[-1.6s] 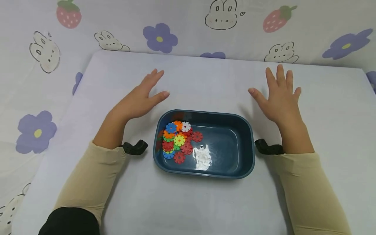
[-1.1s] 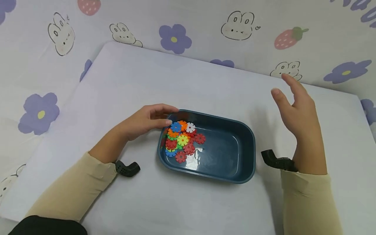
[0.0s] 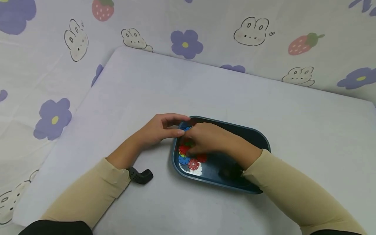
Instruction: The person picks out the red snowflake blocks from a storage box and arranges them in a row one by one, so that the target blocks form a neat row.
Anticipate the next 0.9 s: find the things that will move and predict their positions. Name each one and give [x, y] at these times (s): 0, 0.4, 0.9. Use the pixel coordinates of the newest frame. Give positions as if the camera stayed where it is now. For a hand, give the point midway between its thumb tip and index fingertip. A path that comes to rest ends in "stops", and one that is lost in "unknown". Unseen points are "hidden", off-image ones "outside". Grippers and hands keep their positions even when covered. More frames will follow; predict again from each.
right hand: [188, 146] [188, 141] [204, 132]

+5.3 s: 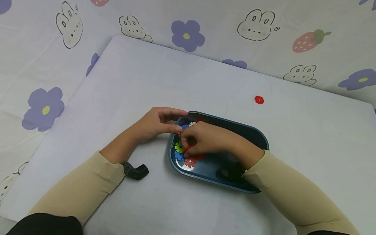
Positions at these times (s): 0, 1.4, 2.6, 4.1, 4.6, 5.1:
red snowflake block: [188, 150] [206, 136] [272, 102] stops
right hand: [188, 149] [208, 135] [264, 101] [269, 87] [211, 126] [204, 135]

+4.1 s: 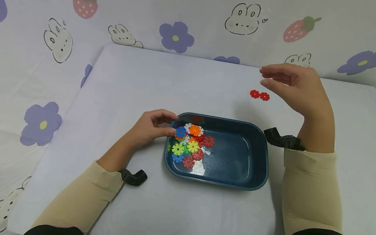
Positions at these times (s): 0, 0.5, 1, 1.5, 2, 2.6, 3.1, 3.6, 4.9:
red snowflake block: hidden hidden hidden hidden [187, 142] [195, 124] [230, 108] [280, 94] [275, 99]
right hand: [258, 81] [203, 125] [198, 134] [199, 138] [190, 143] [197, 125] [230, 109] [273, 96] [271, 100]

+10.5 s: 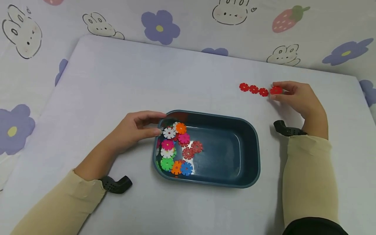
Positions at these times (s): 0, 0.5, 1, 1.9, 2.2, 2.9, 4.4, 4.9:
red snowflake block: [188, 153] [188, 153] [188, 153] [188, 153] [188, 153] [188, 153] [179, 139] [192, 125]
right hand: [267, 90] [268, 93] [269, 94] [264, 81] [242, 85] [184, 146] [176, 142] [189, 127]

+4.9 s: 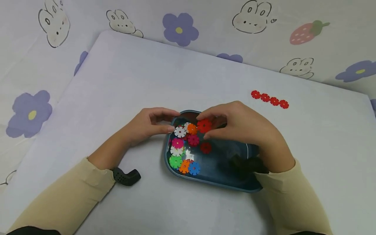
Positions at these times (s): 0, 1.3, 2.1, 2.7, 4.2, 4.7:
red snowflake block: [204, 126] [249, 96] [246, 94] stops
right hand: [203, 128] [245, 97] [246, 96] [248, 95] [210, 125] [195, 141]

